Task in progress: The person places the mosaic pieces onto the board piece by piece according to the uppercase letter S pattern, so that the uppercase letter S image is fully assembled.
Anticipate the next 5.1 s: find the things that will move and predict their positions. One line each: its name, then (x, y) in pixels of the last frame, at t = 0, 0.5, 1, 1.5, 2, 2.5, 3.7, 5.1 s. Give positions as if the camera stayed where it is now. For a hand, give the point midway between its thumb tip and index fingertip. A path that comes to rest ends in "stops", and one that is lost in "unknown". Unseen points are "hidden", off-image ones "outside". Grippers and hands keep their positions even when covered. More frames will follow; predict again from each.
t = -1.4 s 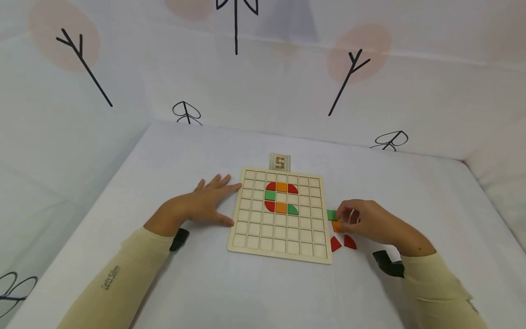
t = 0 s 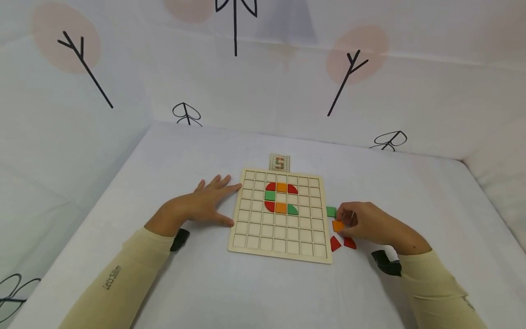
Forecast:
orange square tile: (338, 226) (335, 218) (320, 192) (298, 202) (294, 221) stops
right hand: (347, 230) (343, 221) (326, 196) (304, 206) (302, 223) (302, 227) (300, 224) (343, 201)

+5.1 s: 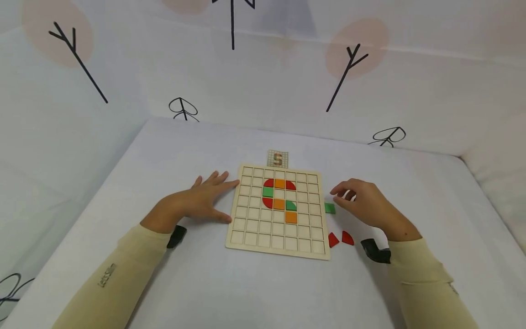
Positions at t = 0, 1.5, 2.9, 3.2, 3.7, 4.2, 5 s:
red quarter-circle tile: (333, 240) (332, 237) (328, 217) (322, 207) (301, 212) (294, 223) (293, 231)
right hand: (341, 198) (339, 239) (336, 221) (328, 212) (308, 216) (301, 229) (299, 238)

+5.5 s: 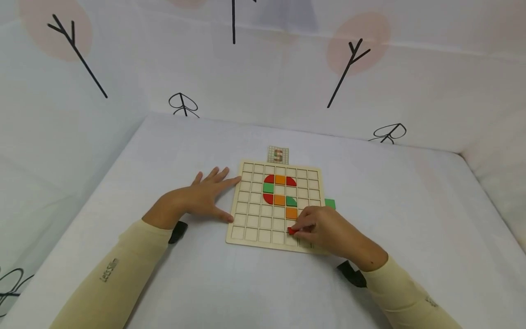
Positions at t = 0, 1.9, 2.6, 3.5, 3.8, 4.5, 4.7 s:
right hand: (300, 237) (300, 229) (299, 229) (327, 205) (332, 203) (336, 205) (336, 206)

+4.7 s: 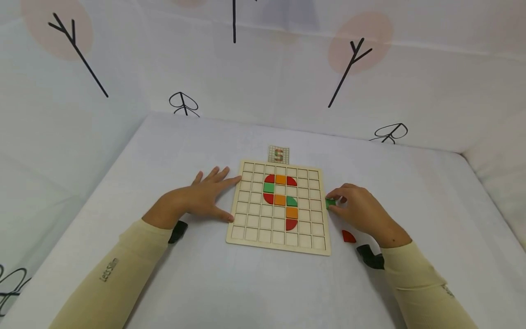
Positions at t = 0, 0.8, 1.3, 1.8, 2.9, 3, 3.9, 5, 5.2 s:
green square tile: (330, 203) (331, 204) (329, 201) (311, 197) (278, 222) stops
right hand: (336, 206) (337, 207) (335, 205) (315, 201) (282, 226) (282, 227) (283, 229) (287, 224) (296, 211)

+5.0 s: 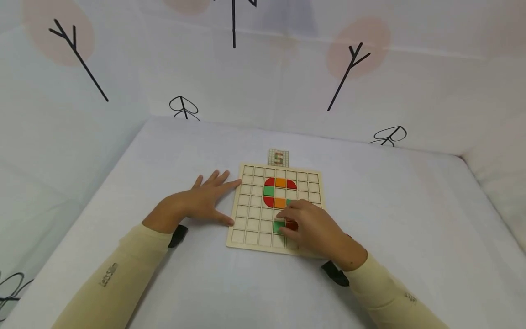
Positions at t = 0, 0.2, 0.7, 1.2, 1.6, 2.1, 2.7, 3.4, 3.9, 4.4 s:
red quarter-circle tile: (349, 241) (349, 241) (349, 241) (349, 241) (349, 241) (346, 239) (346, 238) (345, 230) (341, 226) (336, 226)
right hand: (287, 227) (296, 214) (325, 191) (344, 208) (352, 220) (355, 241) (355, 243) (352, 233) (346, 229) (342, 226)

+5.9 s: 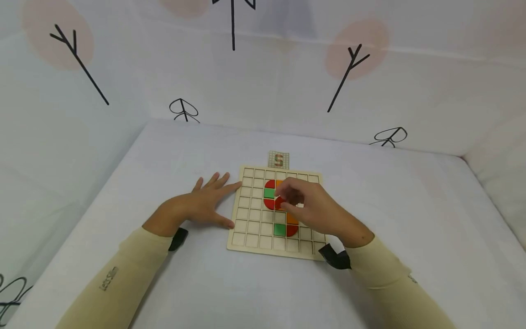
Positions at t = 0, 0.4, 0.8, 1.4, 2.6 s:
red quarter-circle tile: (279, 203) (267, 217) (267, 224) stops
right hand: (286, 204) (273, 217) (272, 224) (271, 225) (272, 229)

